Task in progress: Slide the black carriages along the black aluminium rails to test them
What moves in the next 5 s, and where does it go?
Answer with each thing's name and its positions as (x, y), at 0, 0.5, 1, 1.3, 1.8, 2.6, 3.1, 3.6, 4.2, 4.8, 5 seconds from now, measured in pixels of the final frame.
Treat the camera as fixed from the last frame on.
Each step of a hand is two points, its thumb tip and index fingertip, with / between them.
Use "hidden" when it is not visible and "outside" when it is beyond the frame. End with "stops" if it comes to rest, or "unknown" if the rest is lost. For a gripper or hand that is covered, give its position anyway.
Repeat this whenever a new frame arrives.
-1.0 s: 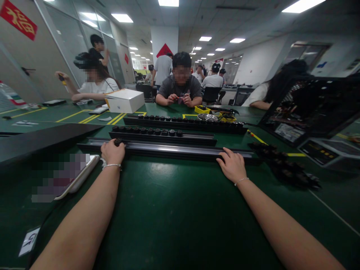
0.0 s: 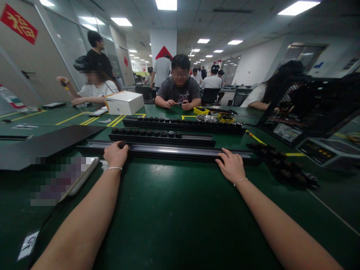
black rail carriage with round knob: (122, 145) (124, 145) (126, 145) (128, 145) (129, 145) (133, 145) (136, 145) (141, 145) (143, 145) (145, 145) (146, 145)
left hand: (126, 145)/(121, 143) (128, 145)/(123, 143) (130, 145)/(125, 143) (133, 145)/(128, 144) (133, 146)/(129, 144) (138, 146)/(133, 144) (140, 146)/(137, 144) (144, 146)/(140, 144) (146, 147)/(141, 144) (148, 147)/(143, 144) (149, 147)/(145, 144)

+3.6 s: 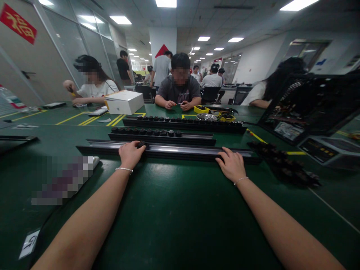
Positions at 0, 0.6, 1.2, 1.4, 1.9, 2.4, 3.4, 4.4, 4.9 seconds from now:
black rail carriage with round knob: (141, 145) (143, 144) (145, 145) (146, 145) (149, 145) (149, 146) (158, 147) (164, 148) (169, 147)
left hand: (144, 146)/(140, 143) (146, 146)/(141, 144) (148, 146)/(143, 144) (149, 146)/(145, 144) (151, 146)/(146, 144) (144, 144)/(145, 149) (151, 147)/(154, 150) (156, 149)/(159, 149) (159, 154)/(164, 149)
right hand: (217, 158)/(217, 156) (217, 158)/(218, 156) (217, 158)/(219, 156) (217, 158)/(218, 156) (217, 158)/(219, 157) (217, 158)/(218, 156) (217, 158)/(218, 156) (190, 155)/(190, 148) (165, 147)/(169, 144)

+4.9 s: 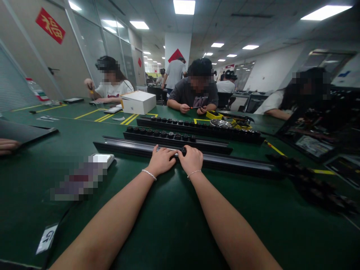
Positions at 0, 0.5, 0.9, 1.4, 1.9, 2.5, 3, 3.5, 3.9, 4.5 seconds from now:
black rail carriage with round knob: (183, 151) (184, 151) (188, 152) (190, 151) (195, 152) (202, 153) (207, 154) (209, 154) (211, 155) (216, 156)
right hand: (180, 151)/(183, 148) (182, 151)/(184, 149) (186, 152)/(188, 150) (188, 152)/(191, 150) (193, 153)/(196, 150) (200, 154)/(202, 151) (204, 155)/(206, 155) (206, 155)/(209, 152) (209, 155)/(212, 152) (213, 156)/(216, 152)

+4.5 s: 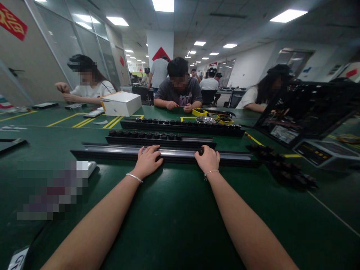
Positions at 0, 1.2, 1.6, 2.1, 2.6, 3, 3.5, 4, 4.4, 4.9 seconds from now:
black rail carriage with round knob: (201, 151) (207, 151) (208, 151) (210, 151) (213, 150) (216, 152) (220, 152) (222, 152) (224, 152) (226, 152)
right hand: (198, 152)/(201, 148) (205, 152)/(207, 147) (206, 153)/(208, 147) (209, 153)/(211, 147) (211, 153)/(213, 147) (213, 153)/(215, 148) (216, 153)/(219, 148) (219, 153)/(222, 148) (222, 154)/(225, 147) (223, 154)/(226, 148)

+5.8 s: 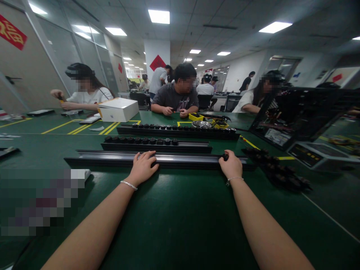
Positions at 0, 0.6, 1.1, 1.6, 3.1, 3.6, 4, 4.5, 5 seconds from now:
black rail carriage with round knob: (226, 157) (228, 157) (230, 157) (232, 157) (236, 157) (237, 158) (240, 158) (241, 158) (244, 158)
right hand: (222, 158)/(224, 152) (224, 157)/(227, 152) (225, 158)/(228, 152) (228, 158)/(230, 153) (232, 158)/(234, 154) (233, 158)/(235, 155) (235, 158)/(237, 155) (237, 158)/(239, 155) (239, 158)/(242, 154)

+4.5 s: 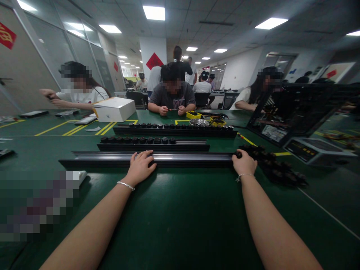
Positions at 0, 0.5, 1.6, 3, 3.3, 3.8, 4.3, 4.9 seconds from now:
black rail carriage with round knob: (238, 155) (241, 155) (248, 155) (265, 157) (267, 157) (297, 187) hidden hidden
right hand: (234, 155)/(236, 152) (237, 155)/(239, 151) (243, 156)/(247, 151) (259, 156)/(266, 152) (261, 154)/(269, 152) (284, 184)/(292, 183) (240, 164)/(242, 154) (178, 148)/(180, 139)

